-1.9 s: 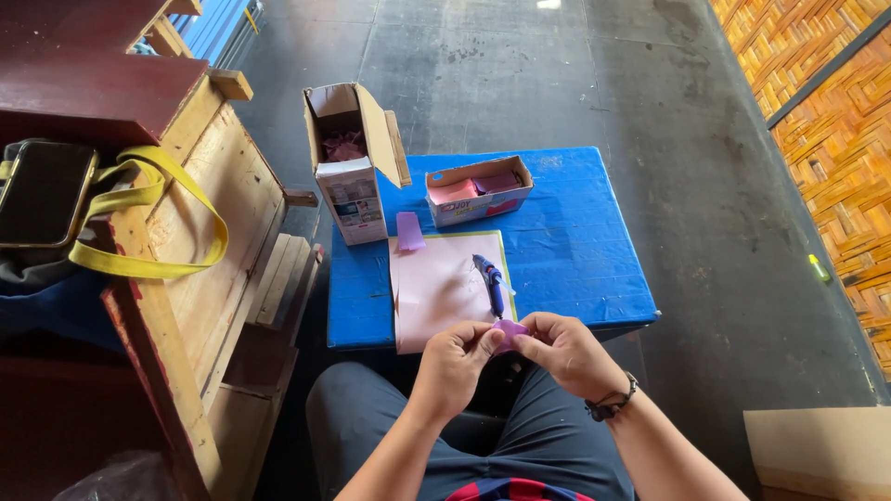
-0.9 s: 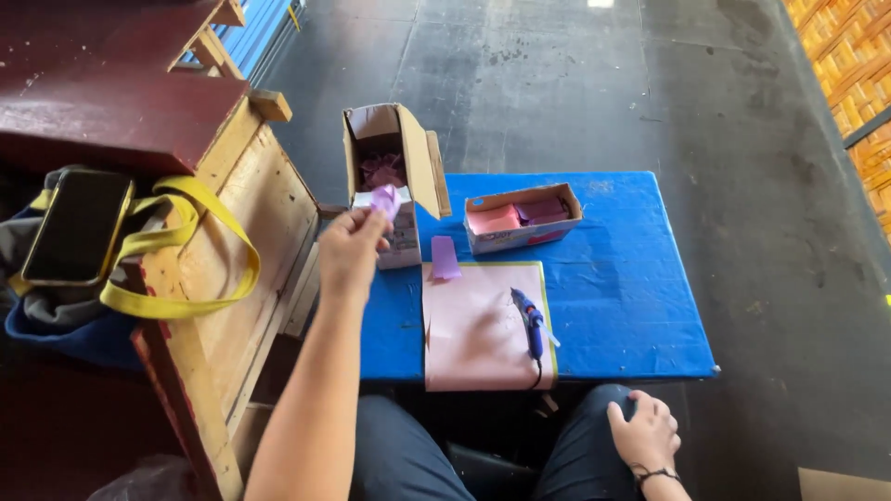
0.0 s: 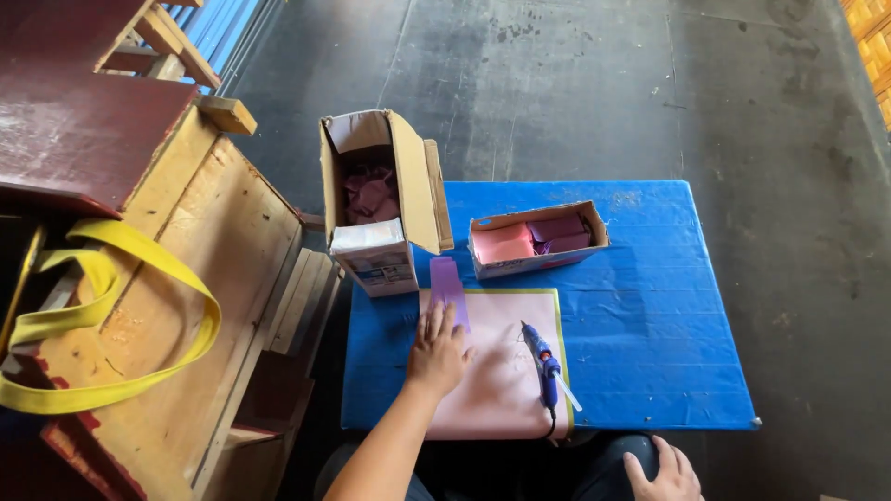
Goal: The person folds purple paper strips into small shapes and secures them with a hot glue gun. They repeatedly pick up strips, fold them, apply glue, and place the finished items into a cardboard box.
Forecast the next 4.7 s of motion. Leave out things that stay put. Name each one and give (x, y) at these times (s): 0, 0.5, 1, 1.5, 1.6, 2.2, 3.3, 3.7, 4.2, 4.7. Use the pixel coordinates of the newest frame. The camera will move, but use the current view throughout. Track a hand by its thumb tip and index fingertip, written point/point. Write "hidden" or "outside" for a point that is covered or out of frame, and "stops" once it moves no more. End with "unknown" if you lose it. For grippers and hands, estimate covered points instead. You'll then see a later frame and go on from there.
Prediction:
blue hot glue gun: (543, 360) (543, 360) (536, 356) (507, 363) (505, 363) (498, 362) stops
purple paper strip: (452, 306) (461, 365) stops
left hand: (473, 351)/(461, 327) (460, 381)/(455, 349) (458, 379)/(453, 344) stops
right hand: (630, 447)/(658, 439) (619, 450)/(637, 422) (528, 377)/(541, 361) (506, 381)/(518, 393) (504, 380)/(516, 392) (497, 379)/(512, 382) (500, 379)/(515, 385) stops

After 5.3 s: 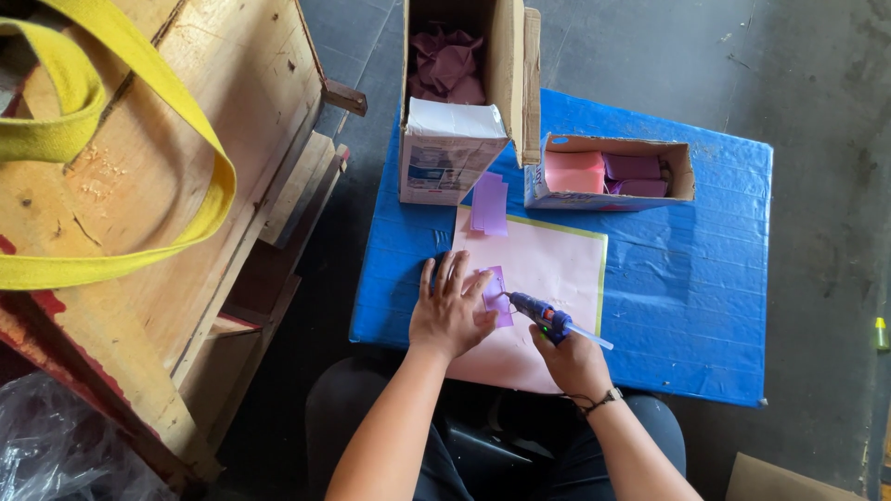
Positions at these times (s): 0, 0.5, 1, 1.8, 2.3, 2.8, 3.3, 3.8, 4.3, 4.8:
blue hot glue gun: (542, 315) (545, 325) (551, 341) (584, 306) stops
purple paper strip: (496, 296) (495, 296) (494, 295) (510, 302) (509, 301) (510, 310) (491, 333) (499, 320) (494, 322) (487, 326)
left hand: (496, 314)/(489, 272) (498, 313)/(489, 271) (494, 312)/(490, 271) (487, 300)/(484, 283) (508, 273)/(509, 269) (514, 282)/(515, 285) (521, 318)/(523, 316) (486, 319)/(497, 312) stops
right hand: (534, 330)/(550, 340) (534, 341)/(552, 351) (546, 361)/(562, 376) (574, 353)/(613, 324) (581, 416)/(585, 391) (560, 382)/(556, 360) (516, 322)/(513, 323) (524, 318)/(522, 310) (519, 320)/(518, 311) (524, 330)/(513, 329)

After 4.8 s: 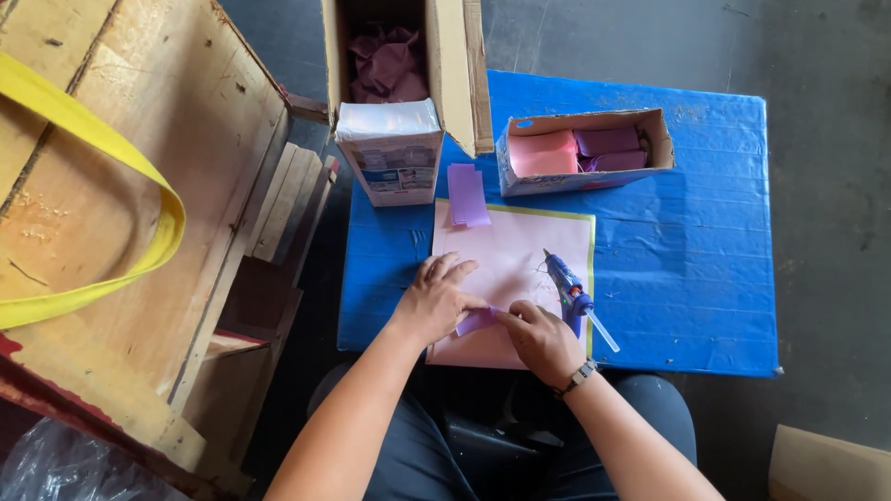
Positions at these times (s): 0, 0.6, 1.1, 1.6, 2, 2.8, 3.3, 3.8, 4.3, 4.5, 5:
purple paper strip: (476, 320) (478, 321) (488, 319) (485, 319) (494, 316) (516, 326) (529, 334) (530, 332) (534, 333) (540, 338) (542, 335)
left hand: (470, 311)/(482, 307) (471, 311)/(482, 307) (473, 309)/(483, 310) (474, 307)/(486, 309) (484, 296)/(488, 304) (514, 325)/(501, 287) (531, 342)/(511, 297) (538, 345)/(521, 296) (543, 349)/(520, 294) (547, 352)/(527, 293) (552, 352)/(529, 294)
right hand: (511, 321)/(500, 321) (512, 322)/(500, 323) (520, 319)/(508, 309) (512, 330)/(503, 323) (531, 349)/(533, 337) (530, 373)/(532, 362) (539, 368)/(546, 358) (541, 352)/(541, 353) (542, 349)/(546, 360) (559, 348)/(555, 345) (557, 349)/(548, 357)

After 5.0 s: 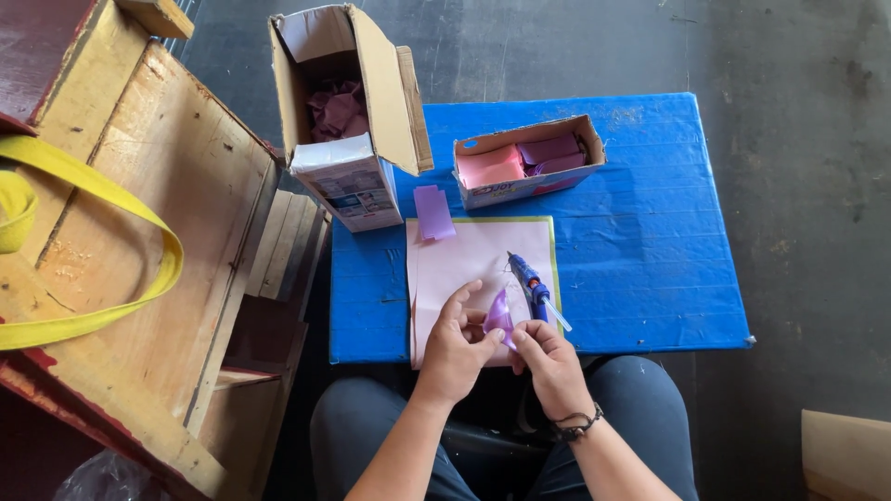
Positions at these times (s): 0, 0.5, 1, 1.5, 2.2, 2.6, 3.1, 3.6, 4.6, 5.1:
purple paper strip: (498, 320) (492, 315) (494, 317) (504, 315) (505, 319) (507, 325) (500, 330) (499, 330) (530, 342) (532, 355)
left hand: (503, 332)/(481, 284) (497, 326)/(473, 280) (496, 328)/(476, 282) (500, 326)/(480, 280) (500, 331)/(483, 280) (513, 343)/(501, 301) (513, 342)/(499, 301) (505, 340)/(493, 297) (534, 369)/(542, 359) (539, 386)/(541, 369)
right hand: (515, 332)/(510, 341) (527, 338)/(527, 319) (514, 349)/(507, 339) (508, 335)/(513, 340) (510, 339)/(518, 300) (527, 310)/(521, 309) (522, 341)/(519, 332) (521, 357)/(506, 337) (545, 351)/(539, 357) (540, 359)/(542, 373)

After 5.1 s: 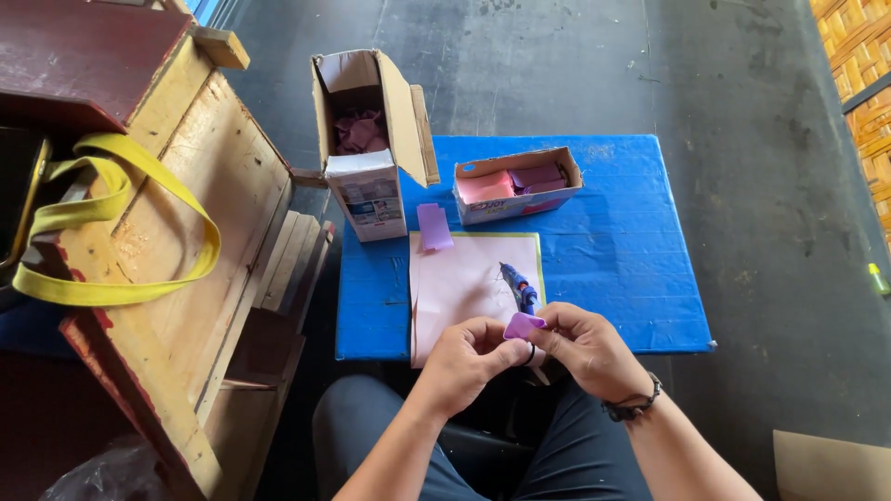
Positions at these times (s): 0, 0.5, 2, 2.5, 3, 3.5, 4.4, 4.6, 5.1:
blue hot glue gun: (521, 288) (521, 288) (521, 288) (521, 288) (521, 288) (521, 288) (512, 299) (501, 304) (491, 303)
purple paper strip: (523, 327) (526, 329) (521, 341) (355, 119) hidden hidden hidden hidden hidden
purple paper strip: (434, 227) (434, 227) (434, 227) (434, 227) (434, 227) (435, 224) (455, 311) stops
left hand: (530, 349)/(531, 340) (516, 338)/(521, 337) (514, 350)/(516, 353) (342, 131)/(345, 134) (438, 233)/(435, 223) (445, 250)/(446, 253) (454, 323)/(445, 289) stops
right hand: (530, 331)/(531, 345) (540, 340)/(522, 325) (542, 341)/(527, 339) (606, 338)/(589, 327) (613, 341)/(608, 326) (561, 337)/(556, 330) (513, 317)/(515, 310) (502, 324)/(512, 336) (491, 320)/(504, 335)

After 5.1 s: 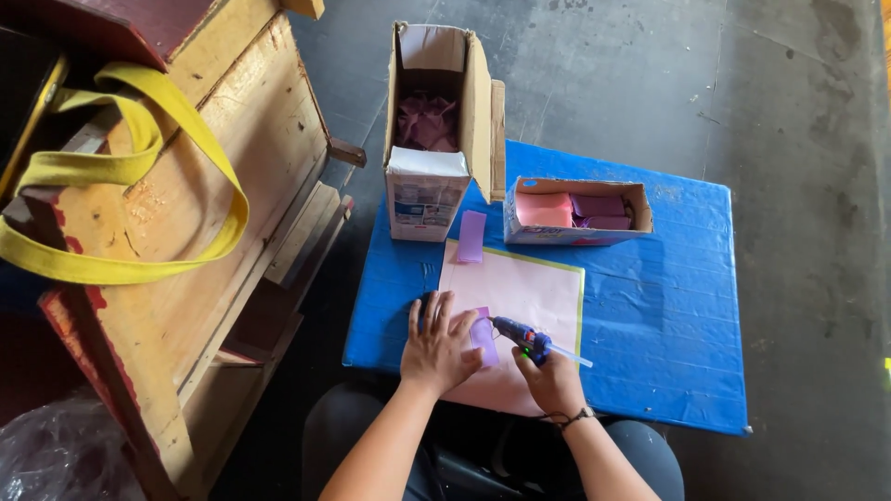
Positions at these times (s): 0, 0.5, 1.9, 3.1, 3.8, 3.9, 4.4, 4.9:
blue hot glue gun: (523, 338) (521, 335) (523, 340) (527, 365) (579, 345) (573, 335) (563, 339) (563, 339)
left hand: (482, 348)/(474, 310) (480, 348)/(479, 312) (486, 347)/(477, 311) (482, 349)/(477, 310) (481, 349)/(465, 305) (479, 348)/(466, 307) (469, 328)/(468, 315) (483, 313)/(483, 316)
right hand: (516, 353)/(526, 371) (515, 349)/(527, 367) (516, 355)/(531, 376) (522, 381)/(540, 401) (563, 358)/(575, 363) (556, 348)/(574, 348) (559, 377)/(596, 350) (577, 420)/(574, 417)

